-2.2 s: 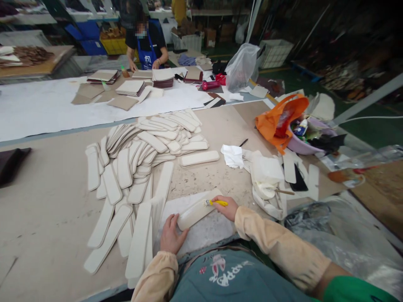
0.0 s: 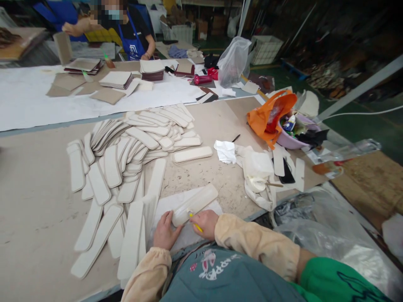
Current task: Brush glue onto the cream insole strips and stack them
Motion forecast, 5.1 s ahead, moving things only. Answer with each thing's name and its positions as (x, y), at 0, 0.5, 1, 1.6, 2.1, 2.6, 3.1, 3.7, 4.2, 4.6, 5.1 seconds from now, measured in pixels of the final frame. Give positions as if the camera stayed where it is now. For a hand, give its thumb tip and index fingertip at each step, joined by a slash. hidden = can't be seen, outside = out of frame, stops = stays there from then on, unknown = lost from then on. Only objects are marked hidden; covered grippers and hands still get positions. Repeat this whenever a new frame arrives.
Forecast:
yellow-handled glue brush: (196, 224) (194, 219) (193, 221) (225, 198) (207, 218) (201, 220) (203, 219) (193, 213) (205, 202) (217, 198) (219, 209)
left hand: (179, 224)/(173, 212) (180, 226)/(173, 212) (180, 226)/(173, 212) (179, 224)/(172, 212) (179, 224)/(173, 212) (179, 225)/(173, 211) (180, 225)/(173, 211) (181, 226)/(173, 212) (180, 225)/(173, 212) (180, 225)/(172, 212) (171, 226)/(159, 214)
right hand: (193, 226)/(192, 223) (191, 221)/(188, 220) (190, 223)/(186, 223) (222, 199)/(217, 196) (206, 218)/(203, 215) (200, 222)/(196, 219) (201, 220)/(197, 217) (189, 215)/(187, 215) (202, 203)/(199, 203) (215, 201)/(212, 197) (214, 212)/(209, 207)

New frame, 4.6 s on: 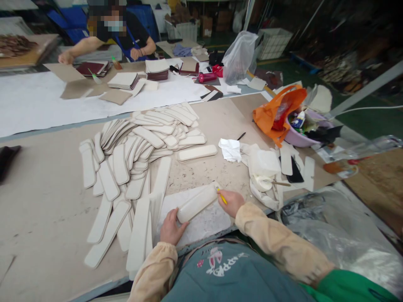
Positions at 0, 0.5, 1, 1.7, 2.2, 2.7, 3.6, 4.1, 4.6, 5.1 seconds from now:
yellow-handled glue brush: (222, 195) (223, 206) (229, 206) (234, 203) (253, 203) (236, 193) (221, 183) (223, 181) (220, 181) (218, 178)
thin cream insole strip: hidden (140, 232) (142, 225) (172, 239) (231, 234) (212, 209) (200, 201) (200, 201) (199, 201) (200, 197)
left hand: (186, 221)/(178, 209) (176, 222)/(164, 210) (143, 229)/(135, 225) (172, 235)/(169, 241) (217, 248)/(213, 249) (188, 224)/(183, 226) (180, 213)/(176, 212) (180, 211)/(176, 211) (180, 211)/(176, 211) (191, 207)/(183, 194)
right hand: (220, 198)/(216, 195) (218, 210)/(214, 205) (226, 210)/(222, 204) (229, 214)/(230, 209) (249, 210)/(253, 211) (234, 197)/(235, 198) (217, 187)/(219, 188) (220, 188)/(220, 186) (218, 189)/(218, 185) (215, 189)/(218, 183)

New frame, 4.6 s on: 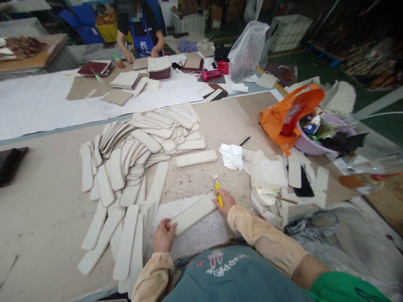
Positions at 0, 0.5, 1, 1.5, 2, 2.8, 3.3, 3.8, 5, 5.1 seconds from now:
yellow-handled glue brush: (218, 191) (213, 193) (224, 180) (254, 170) (263, 174) (256, 164) (246, 167) (242, 160) (241, 157) (239, 157)
cream insole base strip: (194, 216) (192, 215) (204, 230) (233, 237) (241, 243) (233, 226) (225, 220) (215, 201) (213, 194) (211, 193)
thin cream insole strip: (193, 214) (192, 212) (199, 216) (216, 212) (223, 218) (221, 211) (217, 211) (212, 199) (211, 193) (209, 192)
left hand: (173, 222)/(170, 221) (183, 222)/(176, 206) (204, 214)/(203, 209) (221, 246)/(237, 238) (240, 271)/(239, 254) (238, 258)/(236, 244) (226, 247)/(227, 241) (211, 223)/(213, 221) (208, 216)/(209, 212) (203, 211)/(204, 210)
right hand: (215, 200)/(215, 196) (209, 206)/(212, 199) (214, 195)/(222, 183) (242, 186)/(246, 170) (251, 192)/(254, 173) (245, 180)/(249, 165) (235, 177)/(242, 169) (230, 166)/(238, 162) (232, 162)/(238, 158) (231, 162)/(237, 160)

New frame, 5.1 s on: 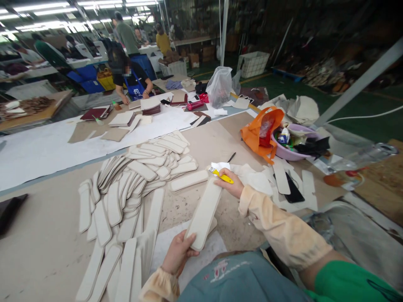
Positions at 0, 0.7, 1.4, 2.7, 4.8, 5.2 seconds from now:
yellow-handled glue brush: (222, 176) (209, 170) (208, 171) hidden (263, 227) (194, 254)
cream insole base strip: (205, 214) (191, 185) (188, 180) stops
thin cream insole strip: (205, 213) (191, 185) (188, 179) stops
left hand: (197, 234)/(200, 233) (172, 187)/(170, 193) (167, 189)/(163, 187) (182, 267)/(169, 250) (182, 272)/(171, 251) (181, 271)/(171, 251)
right hand: (216, 182)/(222, 179) (204, 173)/(208, 173) (204, 176)/(206, 174) unknown

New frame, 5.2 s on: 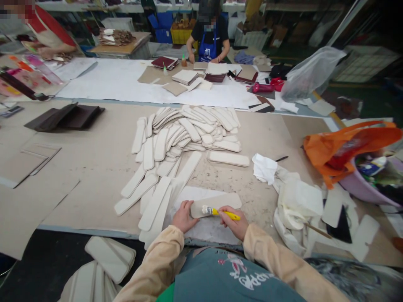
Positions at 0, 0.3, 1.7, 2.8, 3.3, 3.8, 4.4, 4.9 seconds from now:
yellow-handled glue brush: (222, 213) (208, 209) (240, 206) (243, 208) (253, 207) (211, 208) (231, 205) (254, 204)
right hand: (221, 213)/(219, 215) (207, 209)/(206, 210) (237, 205)/(235, 207) (241, 208)/(238, 209) (252, 206)/(249, 207) (209, 207)/(208, 209) (229, 203)/(228, 206) (251, 202)/(249, 205)

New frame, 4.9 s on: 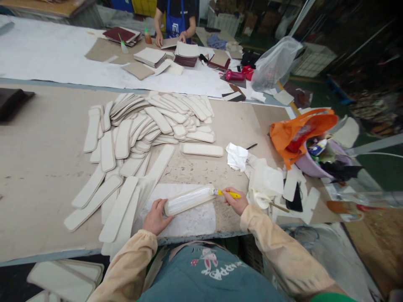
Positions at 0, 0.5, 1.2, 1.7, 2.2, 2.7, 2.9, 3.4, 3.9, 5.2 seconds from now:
yellow-handled glue brush: (227, 194) (227, 198) (226, 199) (224, 203) (216, 200) (217, 202) (227, 205) (221, 192) (216, 188) (218, 192)
thin cream insole strip: hidden hidden (126, 222) (126, 224) (125, 222) (188, 222) (195, 220) (193, 202) (190, 200) (189, 199)
left hand: (171, 215)/(167, 201) (171, 215)/(167, 201) (172, 215)/(168, 200) (118, 215)/(108, 209) (108, 215)/(107, 211) (175, 224)/(174, 228) (177, 232)/(177, 235) (167, 210)/(163, 209) (166, 207)/(163, 205) (168, 205)/(166, 201)
right hand: (224, 192)/(222, 195) (224, 197)/(222, 199) (224, 198)/(222, 200) (221, 207)/(220, 201) (212, 205)/(211, 199) (206, 211)/(216, 209) (218, 211)/(227, 212) (214, 195)/(218, 196) (211, 192)/(214, 193) (215, 198)/(214, 197)

